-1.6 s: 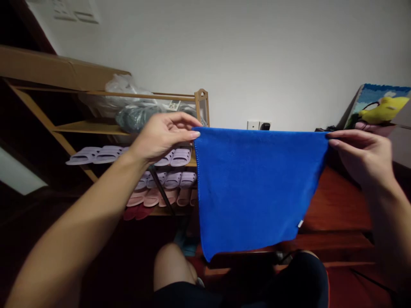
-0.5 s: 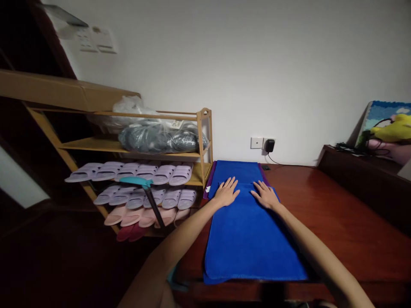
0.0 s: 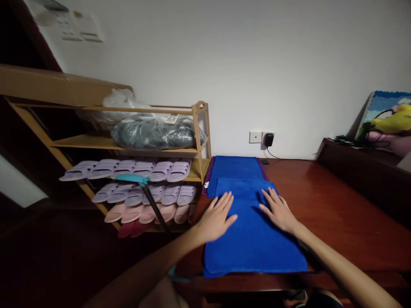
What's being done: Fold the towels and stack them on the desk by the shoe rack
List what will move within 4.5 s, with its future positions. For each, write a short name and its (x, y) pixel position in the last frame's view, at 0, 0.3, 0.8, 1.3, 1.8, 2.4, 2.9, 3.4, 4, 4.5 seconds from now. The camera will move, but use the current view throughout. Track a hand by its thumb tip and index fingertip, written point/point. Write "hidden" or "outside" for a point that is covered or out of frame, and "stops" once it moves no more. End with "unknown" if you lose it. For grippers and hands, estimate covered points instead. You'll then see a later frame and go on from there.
blue towel with white tag: (249, 221) (249, 221) (249, 221) (249, 221) (249, 221) (251, 238) (257, 272) outside (242, 224) (240, 201)
left hand: (236, 217)/(236, 197) (230, 255)/(237, 228) (221, 272)/(236, 247) outside/(236, 266) (224, 184)/(225, 181) (221, 190)/(224, 185) (205, 234)/(205, 235) (176, 218)/(173, 209) (208, 152)/(204, 152) (217, 150)/(213, 152)
right hand: (262, 207)/(263, 191) (270, 245)/(265, 219) (289, 275)/(280, 246) (286, 217)/(277, 213) (267, 187)/(269, 184) (268, 193)/(269, 193) (315, 230)/(315, 229) (361, 220)/(349, 212) (285, 154)/(286, 155) (265, 153)/(267, 156)

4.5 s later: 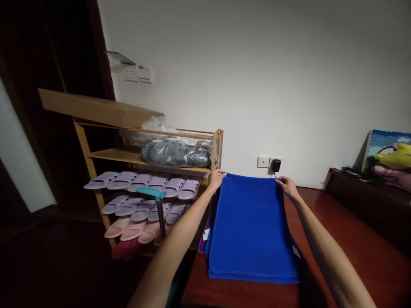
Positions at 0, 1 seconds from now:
blue towel with white tag: (252, 225) (255, 256)
left hand: (230, 172)/(227, 174) (241, 213)/(237, 204)
right hand: (274, 178)/(276, 181) (260, 217)/(262, 207)

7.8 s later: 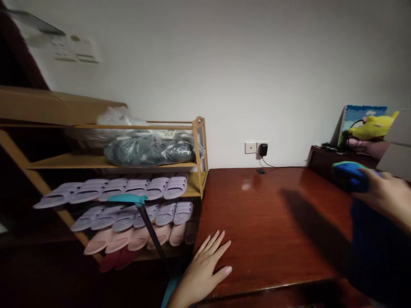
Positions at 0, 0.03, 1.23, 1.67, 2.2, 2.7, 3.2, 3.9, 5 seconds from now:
blue towel with green trim: (366, 218) (356, 217) (330, 195) (327, 189) (304, 185) (264, 239) (265, 240) (270, 240) (260, 245)
bunch of rolled blue towels: (379, 235) (367, 234) (316, 187) (335, 190) stops
left hand: (227, 268)/(232, 241) (227, 268)/(232, 242) (226, 261)/(231, 239) (226, 258)/(231, 239) (225, 260)/(231, 240) (233, 257)/(237, 238) (265, 283)/(263, 255) (264, 279)/(265, 252) (239, 246)/(236, 225)
right hand: (337, 180)/(342, 172) (337, 180)/(342, 172) (310, 194)/(324, 187) (328, 195)/(335, 190) (301, 197)/(300, 186) (292, 236)/(283, 215) (320, 201)/(323, 198) (305, 271)/(290, 244) (304, 252)/(293, 229)

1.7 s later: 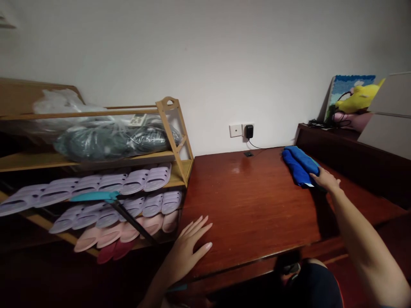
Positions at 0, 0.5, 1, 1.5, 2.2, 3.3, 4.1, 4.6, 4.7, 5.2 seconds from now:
blue towel with green trim: (310, 166) (287, 164) (243, 222) (245, 222) (250, 221) (242, 226) (240, 221) stops
bunch of rolled blue towels: (298, 168) (298, 168) (298, 168) (298, 168) (298, 168) (298, 168) (298, 168) (298, 168) (327, 164) (308, 159)
left hand: (207, 243)/(213, 225) (206, 245)/(212, 226) (212, 242)/(216, 224) (243, 261)/(243, 236) (243, 257)/(244, 233) (221, 230)/(218, 211) (219, 218)/(217, 201) stops
right hand: (310, 172)/(318, 167) (283, 176)/(283, 166) (270, 215)/(264, 197) (302, 179)/(305, 176) (280, 247)/(269, 222) (284, 227)/(275, 208) (321, 183)/(325, 177) (328, 177)/(335, 176) (322, 176)/(328, 176) (307, 170)/(316, 164)

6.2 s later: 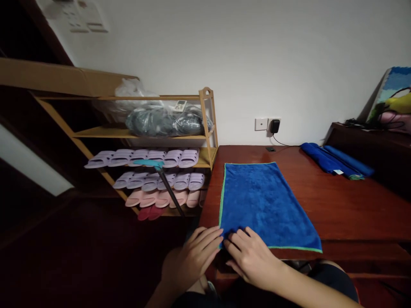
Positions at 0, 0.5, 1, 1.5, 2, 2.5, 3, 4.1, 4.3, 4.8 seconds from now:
blue towel with green trim: (260, 203) (261, 206) (271, 204) (274, 204) (287, 207) (292, 206) (278, 205) stops
left hand: (215, 250)/(226, 239) (219, 236)/(225, 219) (231, 236)/(234, 214) (234, 200)/(235, 188) (239, 193)/(238, 180) (235, 197)/(233, 183) (234, 179)/(230, 170) unknown
right hand: (229, 263)/(225, 246) (237, 224)/(237, 229) (321, 199)/(323, 200) (306, 195)/(305, 180) (314, 198)/(314, 187) (347, 208)/(345, 200) (310, 181)/(312, 173) (305, 177)/(309, 171) (305, 177)/(309, 171) unknown

